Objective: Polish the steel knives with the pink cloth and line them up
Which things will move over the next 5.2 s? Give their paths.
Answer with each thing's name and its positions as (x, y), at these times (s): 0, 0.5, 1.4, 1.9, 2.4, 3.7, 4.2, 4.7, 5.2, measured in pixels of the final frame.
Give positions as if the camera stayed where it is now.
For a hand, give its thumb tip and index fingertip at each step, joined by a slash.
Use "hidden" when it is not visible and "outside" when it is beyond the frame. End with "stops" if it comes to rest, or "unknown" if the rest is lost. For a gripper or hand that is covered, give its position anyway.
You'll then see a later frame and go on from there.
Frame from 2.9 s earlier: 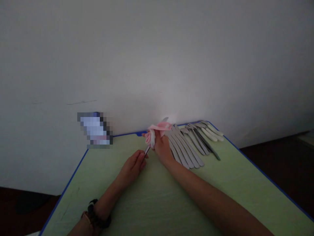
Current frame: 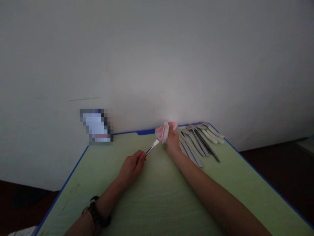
steel table knife: (156, 144) (149, 143) (151, 136) (158, 145) (148, 134) (176, 172) (167, 160) (167, 151) (172, 149)
pink and white striped cloth: (164, 132) (157, 133) (148, 142) (173, 126) hidden (139, 153) stops
left hand: (145, 153)/(145, 161) (144, 151)/(144, 160) (144, 156)/(145, 161) (147, 159)/(145, 165) (136, 152)/(134, 166) (167, 177)/(164, 186) (167, 170)/(164, 155) (167, 150)/(162, 140) (167, 149)/(164, 139)
right hand: (169, 123)/(159, 133) (161, 122)/(153, 131) (150, 127)/(145, 139) (176, 112)/(170, 121) unknown

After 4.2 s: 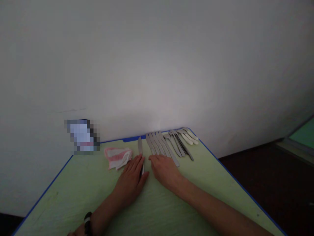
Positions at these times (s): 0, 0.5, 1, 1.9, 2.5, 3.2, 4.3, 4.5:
steel table knife: (142, 159) (145, 152) (150, 151) (141, 152) stops
pink and white striped cloth: (118, 157) (118, 157) (118, 157) (113, 155) (114, 171) (112, 160) (117, 167) (119, 164)
left hand: (146, 171)/(145, 158) (148, 153)/(145, 145) (149, 152)/(148, 143) (116, 164)/(120, 158) (108, 152)/(113, 157) (109, 151)/(113, 149) (113, 161)/(120, 153) (109, 159)/(115, 152)
right hand: (154, 162)/(150, 161) (160, 161)/(156, 153) (160, 162)/(156, 152) (130, 168)/(124, 156) (123, 167)/(128, 151) (119, 177)/(123, 155) (125, 172)/(122, 170) (121, 187)/(114, 184)

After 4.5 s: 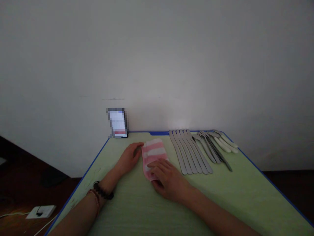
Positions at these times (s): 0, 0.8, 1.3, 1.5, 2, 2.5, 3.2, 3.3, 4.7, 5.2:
pink and white striped cloth: (155, 158) (154, 159) (155, 161) (154, 162) (151, 166) (150, 162) (147, 161) (146, 160) (149, 155) (149, 155)
left hand: (140, 150)/(144, 145) (144, 152)/(147, 152) (145, 159)/(149, 160) (148, 160)/(151, 158) (144, 153)/(143, 150) (142, 147)/(143, 145) (138, 146)/(132, 132) (135, 147)/(132, 132) (126, 136)/(112, 126) (128, 131)/(111, 124)
right hand: (154, 181)/(148, 176) (153, 180)/(150, 179) (157, 182)/(154, 179) (161, 181)/(157, 177) (161, 177)/(160, 177) (154, 179)/(153, 177) (159, 171)/(155, 162) (159, 171)/(155, 167) (153, 150)/(152, 152) (152, 149)/(152, 151)

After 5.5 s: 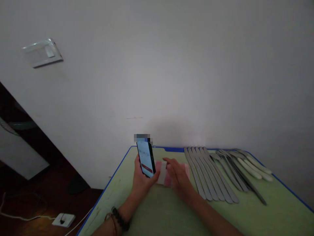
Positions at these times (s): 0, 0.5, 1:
black smartphone: (146, 157) (179, 176) (179, 174)
left hand: (159, 168)/(143, 152) (186, 194)/(167, 166) (178, 184)/(165, 166)
right hand: (169, 164)/(162, 159) (188, 177)/(172, 176) (189, 171)/(177, 168)

